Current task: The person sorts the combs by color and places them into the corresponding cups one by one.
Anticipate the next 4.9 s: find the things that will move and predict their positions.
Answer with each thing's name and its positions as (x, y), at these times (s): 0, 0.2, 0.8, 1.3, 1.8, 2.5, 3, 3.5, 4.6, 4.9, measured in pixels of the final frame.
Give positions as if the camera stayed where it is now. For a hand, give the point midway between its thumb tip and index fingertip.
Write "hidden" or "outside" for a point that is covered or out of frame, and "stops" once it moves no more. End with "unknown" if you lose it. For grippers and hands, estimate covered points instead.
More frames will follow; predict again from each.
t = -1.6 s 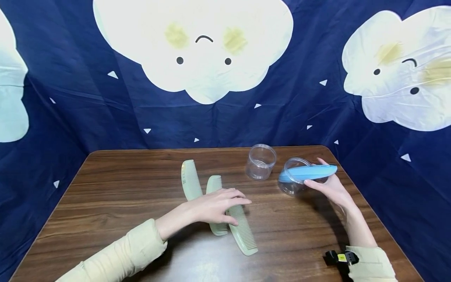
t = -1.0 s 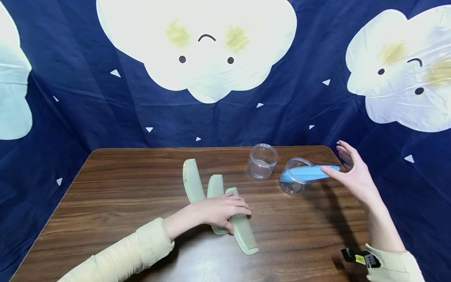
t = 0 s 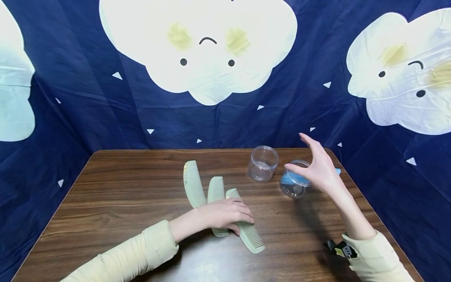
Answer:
pale green comb: (243, 222) (244, 222) (246, 222) (248, 221) (251, 219) (253, 211) (247, 196) (242, 175) (251, 154) (258, 158)
clear plastic cup: (263, 164) (263, 164) (263, 164) (262, 164) (261, 164) (256, 168) (254, 171) (254, 176) (252, 185) (253, 188)
left hand: (241, 230) (242, 230) (245, 230) (248, 230) (252, 224) (252, 213) (245, 197) (238, 177) (247, 153) (255, 157)
right hand: (288, 149) (280, 151) (264, 153) (259, 155) (258, 157) (253, 160) (251, 165) (249, 170) (248, 180) (249, 182)

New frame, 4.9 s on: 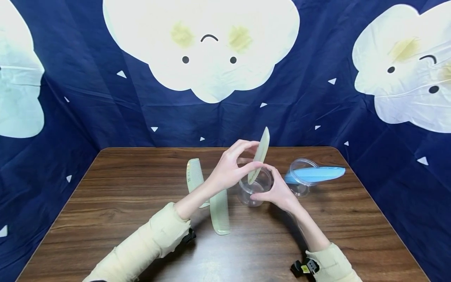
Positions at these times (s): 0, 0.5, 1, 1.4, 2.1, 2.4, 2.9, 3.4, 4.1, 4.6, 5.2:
pale green comb: (259, 156) (265, 166) (265, 175) (265, 179) (264, 186) stops
left hand: (256, 155) (263, 165) (265, 175) (264, 178) (236, 167) (230, 168) (225, 174) (221, 180) (219, 185) (218, 187) (216, 185)
right hand: (251, 181) (250, 182) (248, 190) stops

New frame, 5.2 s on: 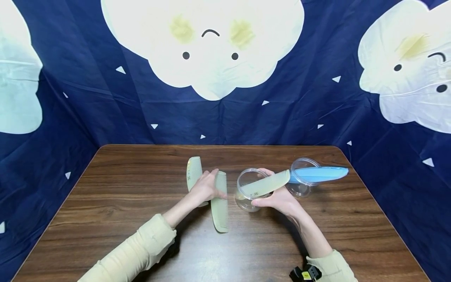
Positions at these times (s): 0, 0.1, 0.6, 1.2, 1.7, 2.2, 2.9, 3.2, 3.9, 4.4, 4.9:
pale green comb: (219, 201) (219, 200) (219, 198) (217, 181) (223, 166) (235, 151) (252, 153) (254, 158) (266, 187) stops
left hand: (216, 183) (216, 182) (212, 175) (210, 157) (217, 141) (227, 129) (245, 137) (249, 144) (241, 149) (222, 147) (207, 150)

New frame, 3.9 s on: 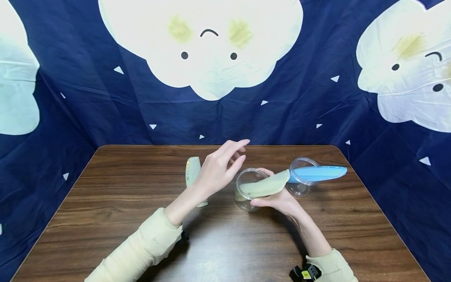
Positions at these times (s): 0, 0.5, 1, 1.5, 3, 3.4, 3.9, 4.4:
left hand: (240, 149) (222, 148) (206, 151) (194, 154) (187, 168) stops

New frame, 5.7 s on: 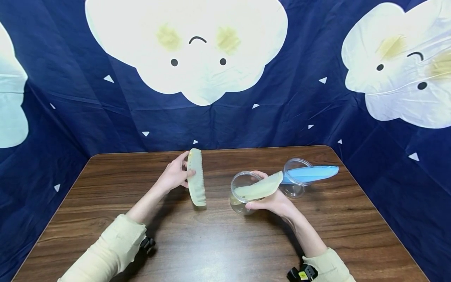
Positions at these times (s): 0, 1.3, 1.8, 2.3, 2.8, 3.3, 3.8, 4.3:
pale green comb with flower print: (196, 177) (218, 157) (229, 152) (241, 156) (250, 164) (260, 185) stops
left hand: (186, 161) (209, 140) (219, 138) (232, 147) (244, 161) (244, 167) (228, 174) (217, 189)

